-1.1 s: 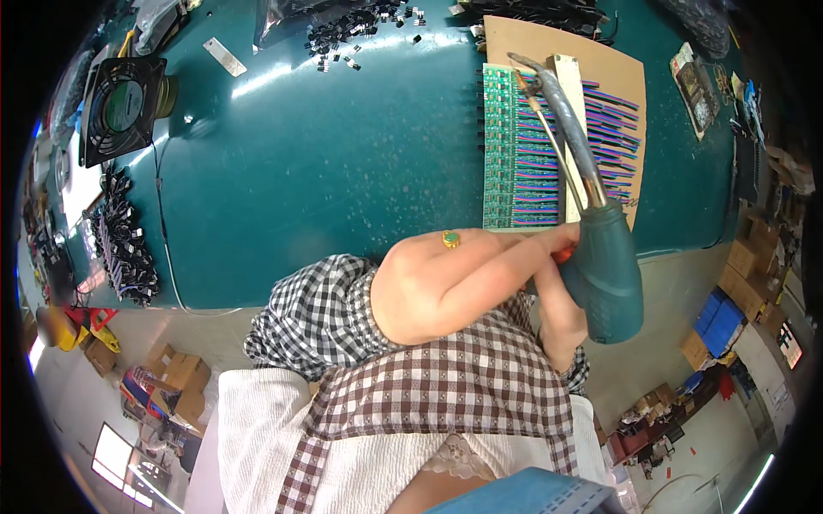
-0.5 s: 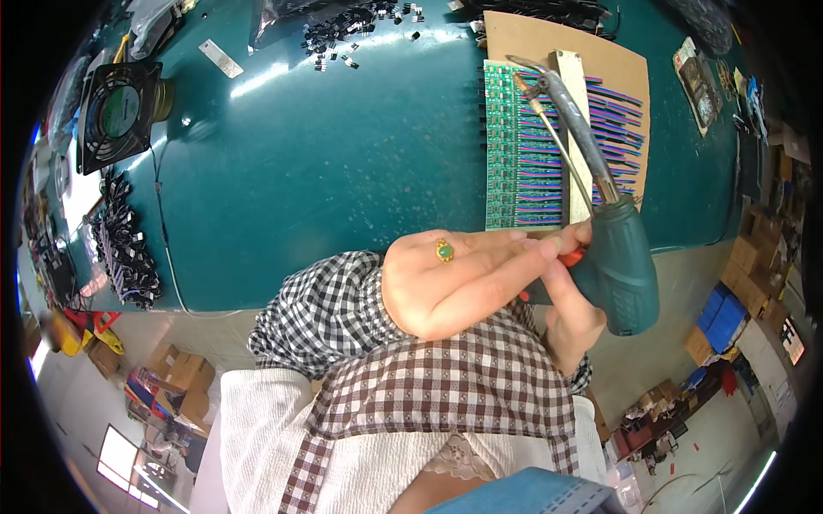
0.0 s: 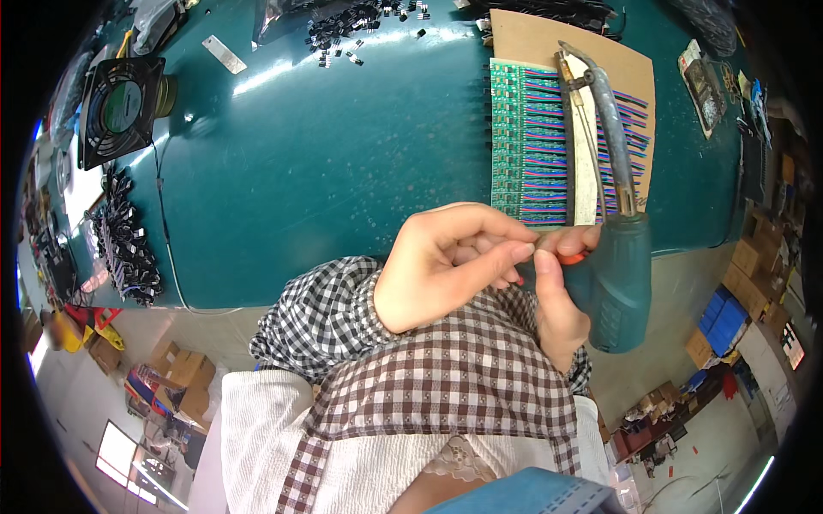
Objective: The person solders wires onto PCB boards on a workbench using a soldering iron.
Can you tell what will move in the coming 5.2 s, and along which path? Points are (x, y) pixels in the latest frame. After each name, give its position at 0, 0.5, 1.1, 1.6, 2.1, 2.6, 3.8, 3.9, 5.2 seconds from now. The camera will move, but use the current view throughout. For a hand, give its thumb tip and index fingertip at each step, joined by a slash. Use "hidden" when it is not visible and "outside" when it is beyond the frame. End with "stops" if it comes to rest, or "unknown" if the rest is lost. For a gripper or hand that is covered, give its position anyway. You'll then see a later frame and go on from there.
teal soldering gun: (622, 247) (632, 255) (596, 275) (586, 278) (582, 278) (581, 278) hidden hidden (577, 276)
left hand: (515, 258)/(528, 240) (479, 163)/(481, 164) stops
right hand: (536, 263)/(579, 232) (573, 268)/(600, 242) (571, 302)/(572, 269) (562, 308)/(552, 281) (560, 307)/(549, 282) (556, 307)/(545, 287) unknown

